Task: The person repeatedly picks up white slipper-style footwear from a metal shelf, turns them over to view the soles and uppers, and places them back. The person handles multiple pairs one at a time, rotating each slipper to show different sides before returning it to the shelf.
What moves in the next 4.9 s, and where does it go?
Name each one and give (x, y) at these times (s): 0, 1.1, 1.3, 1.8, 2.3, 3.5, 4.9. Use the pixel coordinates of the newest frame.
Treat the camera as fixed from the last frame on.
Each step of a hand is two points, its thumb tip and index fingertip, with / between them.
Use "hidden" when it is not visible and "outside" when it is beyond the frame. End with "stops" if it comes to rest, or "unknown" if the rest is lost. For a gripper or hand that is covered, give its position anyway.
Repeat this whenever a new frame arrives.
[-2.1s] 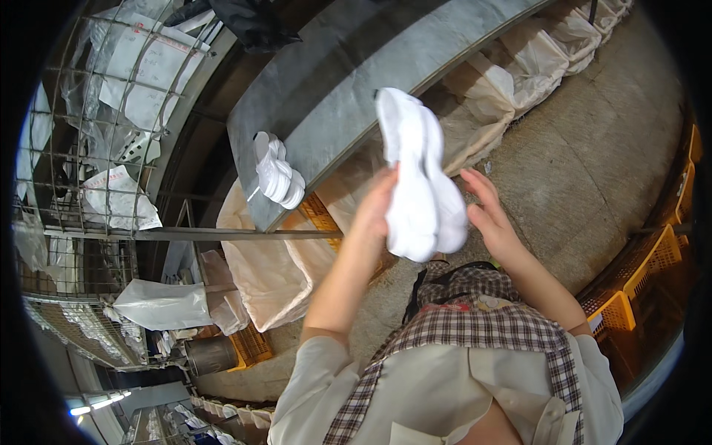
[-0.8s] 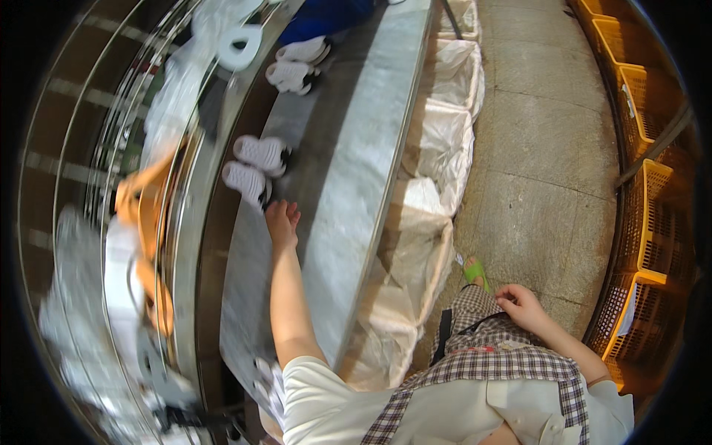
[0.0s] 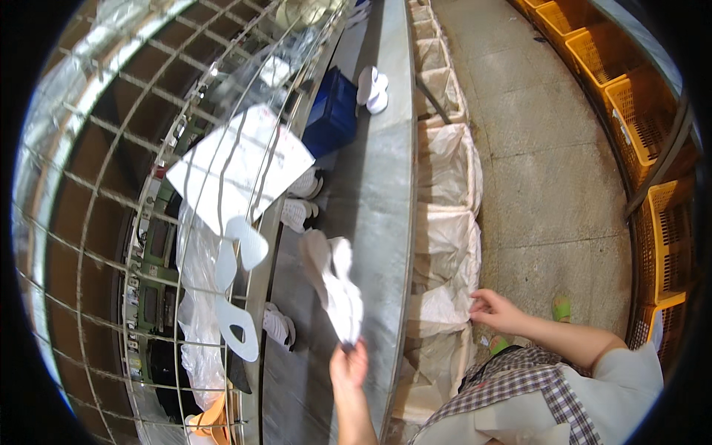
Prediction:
pair of white shoe soles with black tread: (337, 289) (551, 258) (554, 265) (550, 273) (555, 272) (557, 252) (579, 237)
left hand: (342, 343)/(346, 333) (514, 257)/(528, 252) (523, 263)/(533, 260) (519, 270)/(530, 268) (518, 272)/(517, 263) (530, 289)/(505, 259) (542, 272)/(517, 256)
right hand: (471, 317)/(471, 298) (565, 228)/(532, 268) (565, 235)/(536, 273) (557, 245)/(533, 279) (561, 244)/(535, 252) (568, 307)/(539, 254) (565, 301)/(541, 261)

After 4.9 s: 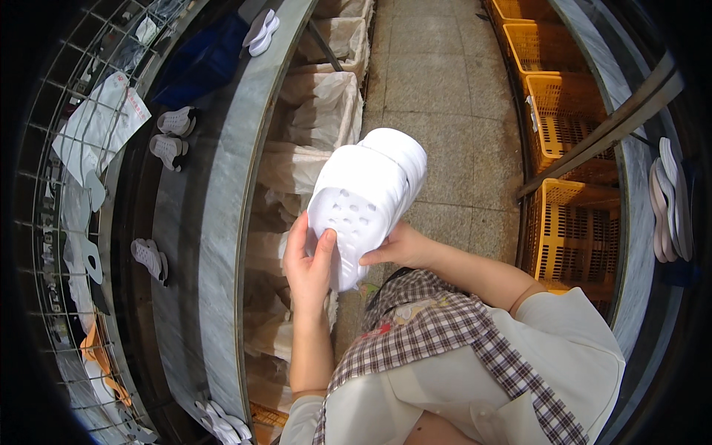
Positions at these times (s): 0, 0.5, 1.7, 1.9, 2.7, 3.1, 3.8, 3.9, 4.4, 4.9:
pair of white shoe soles with black tread: (363, 204) (364, 206) (315, 237) (327, 212) (329, 206) (329, 205) (323, 202) (319, 201) (285, 257) (304, 251)
left hand: (331, 231)/(313, 210) (328, 234)/(309, 211) (255, 262)/(262, 228) (244, 268)/(260, 229) (254, 265)/(276, 231) (269, 260)/(275, 232) (258, 265)/(276, 236) (258, 267)/(278, 236) (270, 258)/(297, 225) (305, 254)/(299, 220)
right hand: (360, 265)/(344, 219) (356, 264)/(349, 222) (367, 215)/(329, 201) (375, 200)/(334, 209) (379, 195)/(336, 204) (376, 197)/(334, 204) (370, 222)/(339, 198) (368, 227)/(341, 199) (364, 300)/(312, 252) (348, 288)/(334, 218)

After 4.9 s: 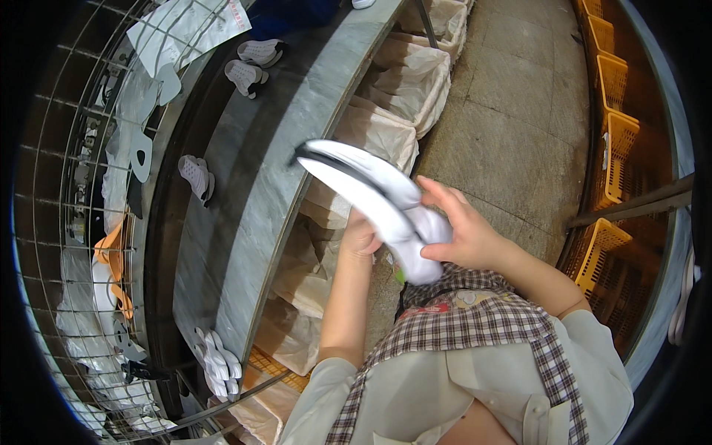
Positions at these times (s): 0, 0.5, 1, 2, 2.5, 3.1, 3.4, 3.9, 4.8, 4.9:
pair of white shoe soles with black tread: (378, 206) (400, 210) (431, 168) (444, 167) (374, 212) (258, 210) stops
pair of white shoe soles with black tread: (197, 178) (197, 178) (197, 178) (197, 178) (197, 178) (197, 178) (197, 178) (194, 156) (446, 155) (456, 159)
left hand: (386, 208)/(385, 172) (406, 215)/(387, 180) (374, 175)/(366, 149) (438, 319)/(436, 262) (390, 231)/(361, 210) (251, 215)/(257, 211) (200, 211)/(205, 217) (195, 183)/(199, 178) (420, 201)/(414, 168) (427, 197)/(425, 173)
right hand: (421, 254)/(426, 181) (428, 245)/(437, 174) (458, 155)/(438, 140) (473, 158)/(443, 142) (399, 217)/(400, 170) (378, 250)/(377, 241) (374, 243)/(375, 235) (371, 239)/(374, 231) (474, 200)/(446, 150) (470, 200)/(450, 155)

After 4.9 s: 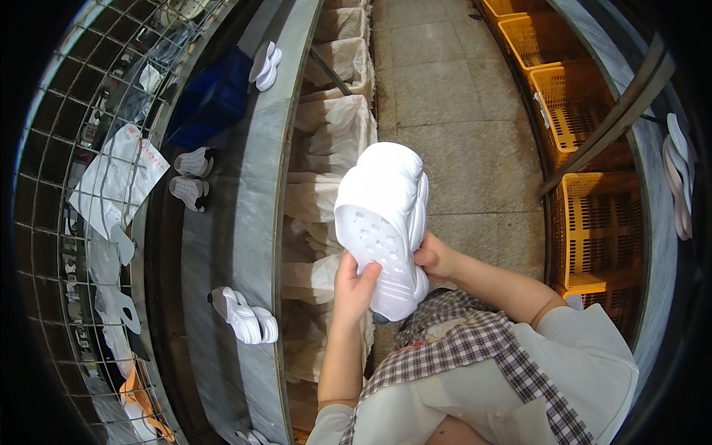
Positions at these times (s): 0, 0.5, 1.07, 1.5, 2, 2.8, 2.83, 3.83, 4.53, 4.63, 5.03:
pair of white shoe soles with black tread: (383, 228) (377, 243) (379, 251) (368, 258) (370, 263) (359, 266) (358, 265) (374, 277) (341, 283) (339, 283) (345, 283)
left hand: (377, 264)/(368, 241) (374, 288)/(359, 258) (379, 287)/(366, 266) (363, 266)/(358, 250) (354, 253)/(375, 248) (354, 268)/(345, 241) (354, 269)/(344, 241) (341, 276)/(351, 254) (319, 280)/(327, 263) (320, 280)/(324, 263) (311, 284)/(312, 267)
right hand: (411, 257)/(386, 213) (421, 264)/(387, 227) unknown

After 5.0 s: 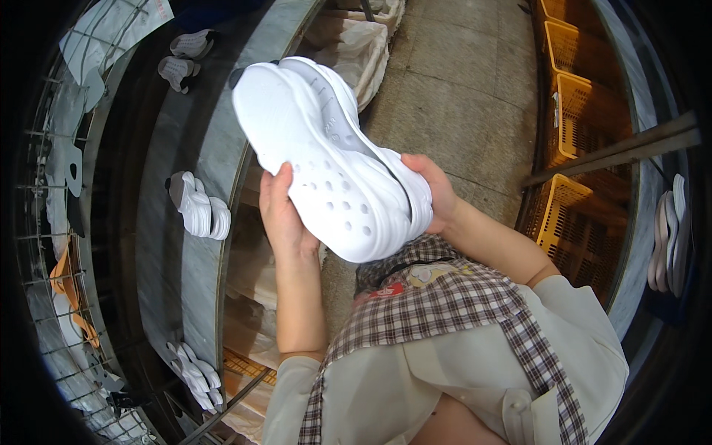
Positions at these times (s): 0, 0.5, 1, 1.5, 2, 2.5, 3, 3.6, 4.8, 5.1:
pair of white shoe soles with black tread: (332, 161) (332, 165) (333, 167) (323, 166) (322, 164) (338, 158) (348, 141) (345, 136) (271, 180) (272, 181)
left hand: (286, 166)/(291, 151) (269, 165)/(286, 151) (269, 164)/(281, 150) (262, 169)/(265, 153) (264, 173)/(263, 154) (284, 163)/(285, 142) (377, 296)/(349, 196) (375, 237)/(322, 167) (247, 201)/(279, 133) (251, 199)/(274, 139)
right hand: (403, 153)/(358, 162) (400, 151)/(355, 166) (396, 152)/(354, 166) (404, 157)/(359, 169) (404, 161)/(358, 173) (411, 158)/(363, 166) (417, 147)/(359, 146) (415, 154)/(360, 152) (458, 125)/(407, 113) (429, 143)/(387, 123)

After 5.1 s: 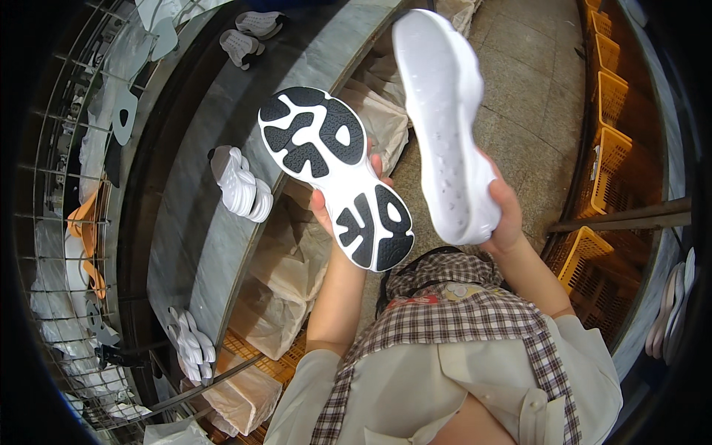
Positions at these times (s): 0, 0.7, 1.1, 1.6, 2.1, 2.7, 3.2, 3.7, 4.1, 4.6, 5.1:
pair of white shoe soles with black tread: (337, 180) (357, 187) (379, 184) (209, 237) (216, 207) stops
pair of white shoe soles with black tread: (259, 23) (259, 23) (259, 23) (259, 23) (259, 23) (259, 23) (264, 31) outside outside (514, 25) (506, 25)
left hand: (313, 192)/(346, 139) (320, 186)/(364, 157) (361, 199)/(341, 170) (196, 243)/(206, 236) (188, 200)/(183, 208) (261, 39)/(265, 48) (271, 42)/(271, 41) (426, 32)/(423, 33) (484, 2)/(477, 3) (493, 30)/(491, 37) (484, 32)/(481, 39)
right hand: (495, 181)/(456, 151) (431, 197)/(404, 164) (392, 217)/(378, 177) (362, 229)/(355, 213) (457, 189)/(453, 184) (469, 121)/(468, 121) (444, 68)/(444, 70) outside (525, 3)/outside (531, 30)/(505, 33) (523, 29)/(499, 33)

